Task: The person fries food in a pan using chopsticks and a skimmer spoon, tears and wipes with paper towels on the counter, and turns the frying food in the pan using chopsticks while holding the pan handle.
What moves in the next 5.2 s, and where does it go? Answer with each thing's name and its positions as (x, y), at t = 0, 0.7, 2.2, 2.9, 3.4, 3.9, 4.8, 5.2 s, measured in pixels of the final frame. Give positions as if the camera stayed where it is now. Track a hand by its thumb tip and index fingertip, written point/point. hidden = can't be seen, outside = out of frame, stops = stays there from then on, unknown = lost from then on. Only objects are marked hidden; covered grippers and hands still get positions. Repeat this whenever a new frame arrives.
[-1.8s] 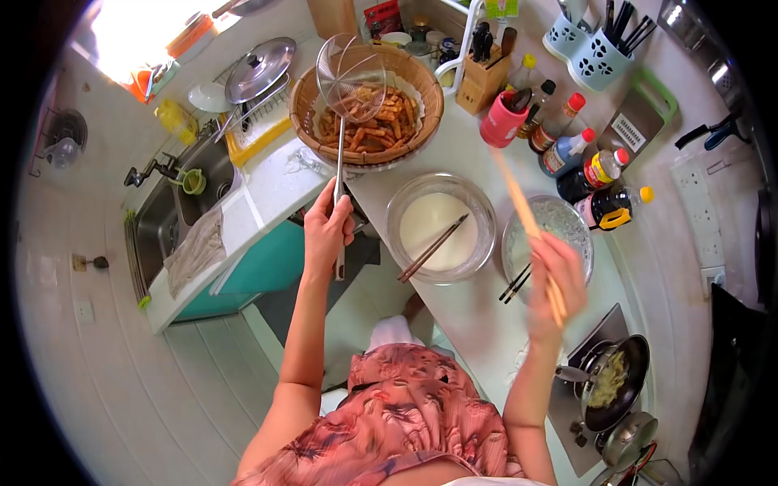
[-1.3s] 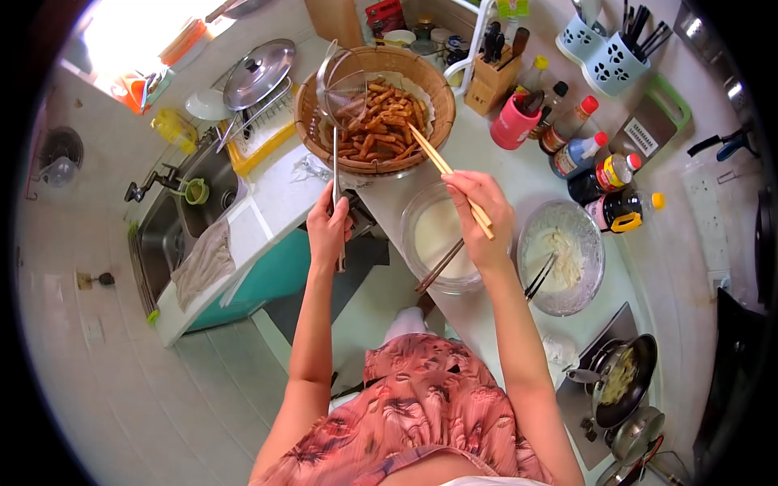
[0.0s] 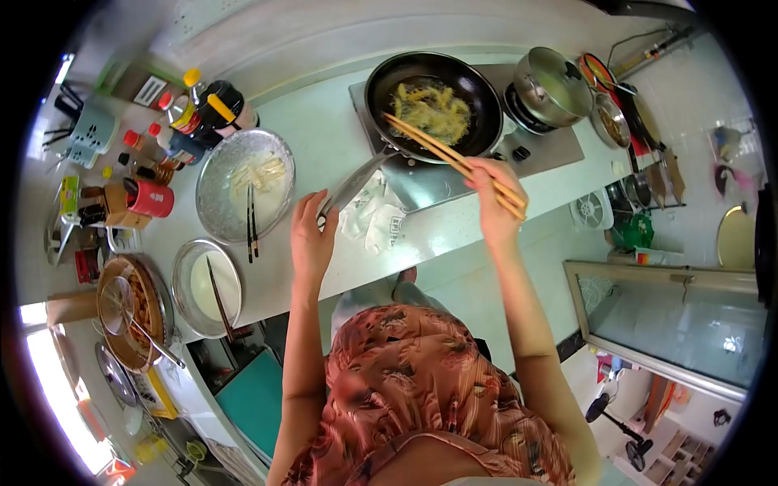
long light wooden chopsticks: (455, 163) (459, 155) (479, 162) (479, 159) (467, 166) (497, 168) (461, 117) (464, 174)
left hand: (332, 210)/(324, 192) (357, 202)/(350, 171) stops
right hand: (476, 170)/(470, 161) (465, 165)/(466, 156) (500, 157)/(495, 150) (503, 163)/(501, 156) (490, 166)/(486, 160) (525, 176)/(522, 168) (468, 125)/(468, 121) (467, 187)/(469, 181)

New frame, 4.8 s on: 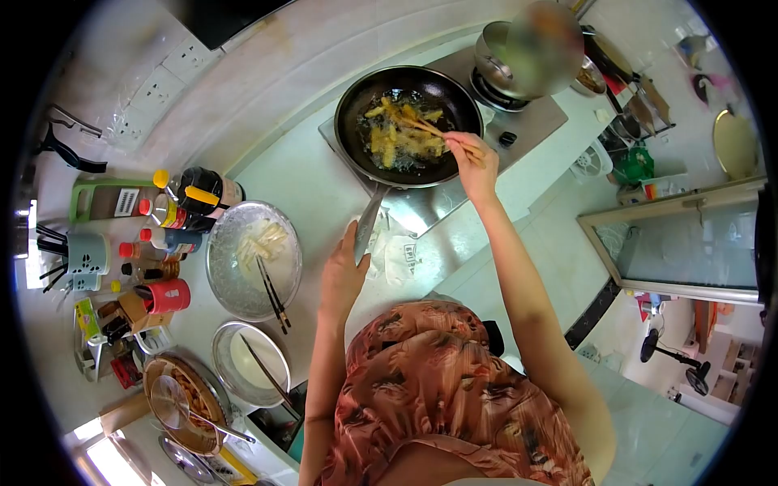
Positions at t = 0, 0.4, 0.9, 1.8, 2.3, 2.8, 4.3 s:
long light wooden chopsticks: (440, 135) (462, 197) (450, 218) (461, 188) (464, 204) (474, 196) (462, 210)
black frying pan with steel handle: (408, 126) (409, 128) (393, 164) (405, 195) (416, 198) (418, 148) (417, 165)
left hand: (366, 256)/(352, 222) (367, 255)/(353, 222) (368, 252)/(352, 224) (364, 227)/(362, 221) (353, 265)/(341, 250) (360, 267)/(350, 245) (362, 254)/(357, 225)
right hand: (450, 141)/(449, 136) (469, 209)/(469, 202) (460, 231)/(456, 226) (471, 189)/(468, 182) (467, 208)/(461, 206) (481, 205)/(478, 200) (473, 216)/(472, 211)

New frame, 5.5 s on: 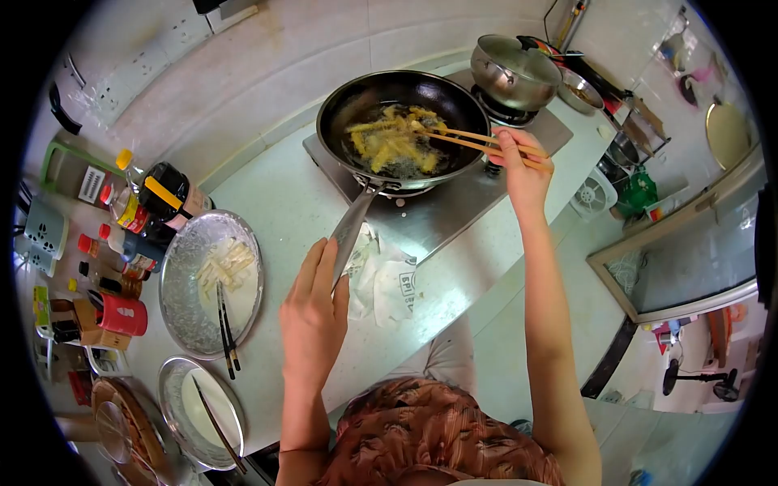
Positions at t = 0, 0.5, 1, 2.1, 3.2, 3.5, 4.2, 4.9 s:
long light wooden chopsticks: (486, 145) (507, 157) (516, 180) (476, 184) (482, 213) (485, 216) (502, 224) (514, 222)
black frying pan with steel handle: (404, 126) (399, 135) (422, 136) (407, 150) (407, 141) stops
crumpled white paper towel: (362, 261) (362, 261) (362, 261) (362, 261) (340, 243) (342, 248) (345, 245) (373, 267)
left hand: (342, 279)/(332, 244) (339, 279)/(331, 243) (296, 241)/(293, 205) (304, 262)/(290, 228) (359, 192)/(362, 185) (388, 209)/(393, 201) (390, 203)/(393, 196) (372, 255)/(376, 245)
right hand: (507, 132)/(499, 128) (537, 145)/(528, 141) (539, 171)/(530, 168) (483, 177)/(480, 168) (492, 214)/(493, 206) (495, 214)/(495, 207) (514, 221)/(513, 214) (523, 213)/(523, 206)

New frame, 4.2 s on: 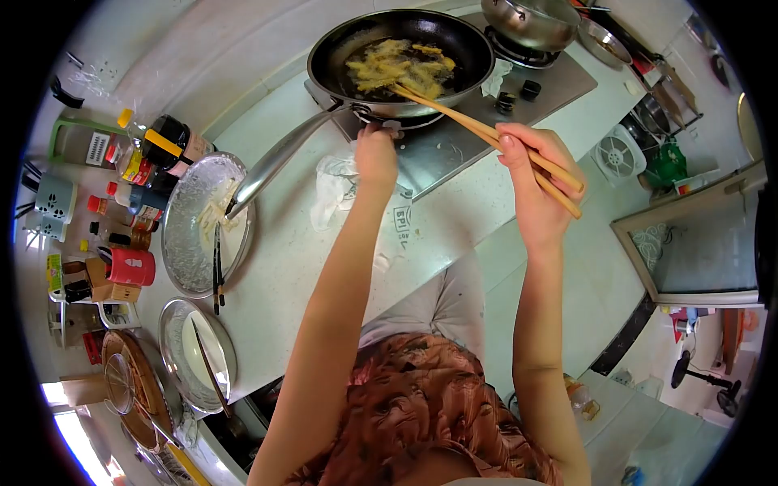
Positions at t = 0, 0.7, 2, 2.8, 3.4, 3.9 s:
long light wooden chopsticks: (491, 140) (505, 138) (438, 129) (392, 118) stops
crumpled white paper towel: (340, 180) (364, 201) (344, 232) (344, 232) (361, 255) (341, 264)
left hand: (388, 136)/(393, 129) (362, 186)/(368, 177) (338, 247)/(340, 230) (337, 258)/(335, 239) (338, 243)/(344, 227) (316, 254)/(318, 245)
right hand: (505, 137)/(504, 129) (514, 126)/(514, 118) (444, 129)/(443, 121) (411, 152)/(417, 110) (406, 244)/(399, 237) (390, 260)/(393, 241)

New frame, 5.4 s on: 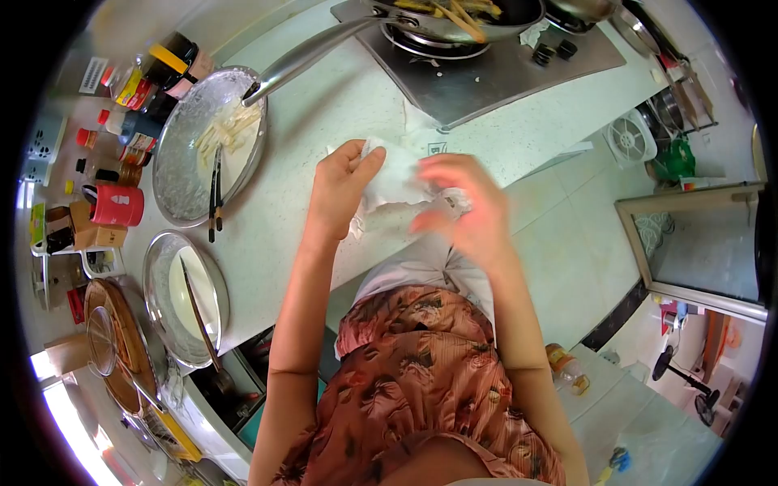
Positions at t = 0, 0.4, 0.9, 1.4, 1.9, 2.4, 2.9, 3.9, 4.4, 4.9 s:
crumpled white paper towel: (394, 182) (413, 168) (392, 171) (355, 182) (300, 195) (310, 193) (324, 186) (285, 200) stops
white paper towel with printed logo: (429, 143) (429, 143) (429, 143) (429, 143) (429, 143) (429, 143) (429, 143) (361, 137) stops
small piece of white paper towel: hidden hidden hidden (506, 147) (473, 165) (481, 167) (543, 135) (440, 181) (486, 77) (448, 81)
left hand: (377, 148)/(382, 155) (394, 153)/(394, 163) (421, 172)/(406, 176) (308, 192)/(302, 199) (365, 182)/(355, 156) (398, 205)/(402, 201) (310, 184)/(310, 174) (341, 168)/(335, 150) (351, 180)/(346, 159) (354, 179)/(350, 156)
right hand: (430, 186)/(437, 165) (454, 147)/(454, 136) (426, 155)/(425, 157) (522, 116)/(526, 121) (474, 170)/(475, 150) (489, 166)/(488, 162) (560, 132)/(559, 126) (456, 187)/(456, 176) (498, 79)/(496, 73) (461, 88)/(461, 85)

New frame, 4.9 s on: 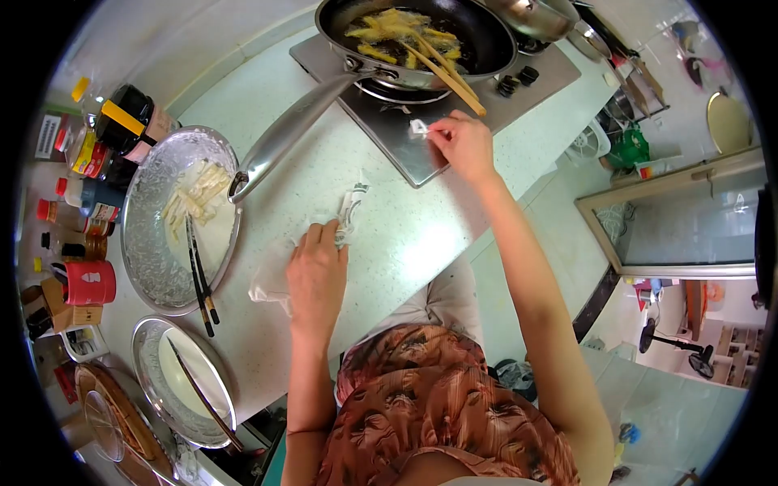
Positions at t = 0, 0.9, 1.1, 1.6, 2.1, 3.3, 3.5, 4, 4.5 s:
small piece of white paper towel: (421, 129) (392, 121) (415, 122) (407, 122) (401, 126) (413, 161) (419, 174) (432, 241) (422, 226)
left hand: (342, 248)/(335, 224) (342, 248)/(334, 226) (340, 249)/(332, 227) (342, 250)/(334, 226) (344, 244)/(334, 225) (344, 248)/(334, 223) (346, 243)/(333, 213) (433, 267)/(428, 232) (425, 230)/(419, 224)
right hand: (434, 135)/(433, 131) (407, 127)/(403, 123) (430, 124)/(427, 120) (414, 118)/(423, 117) (411, 129)/(411, 124) (423, 165)/(421, 157) (425, 177)/(425, 174) (436, 232)/(432, 237) (438, 234)/(430, 228)

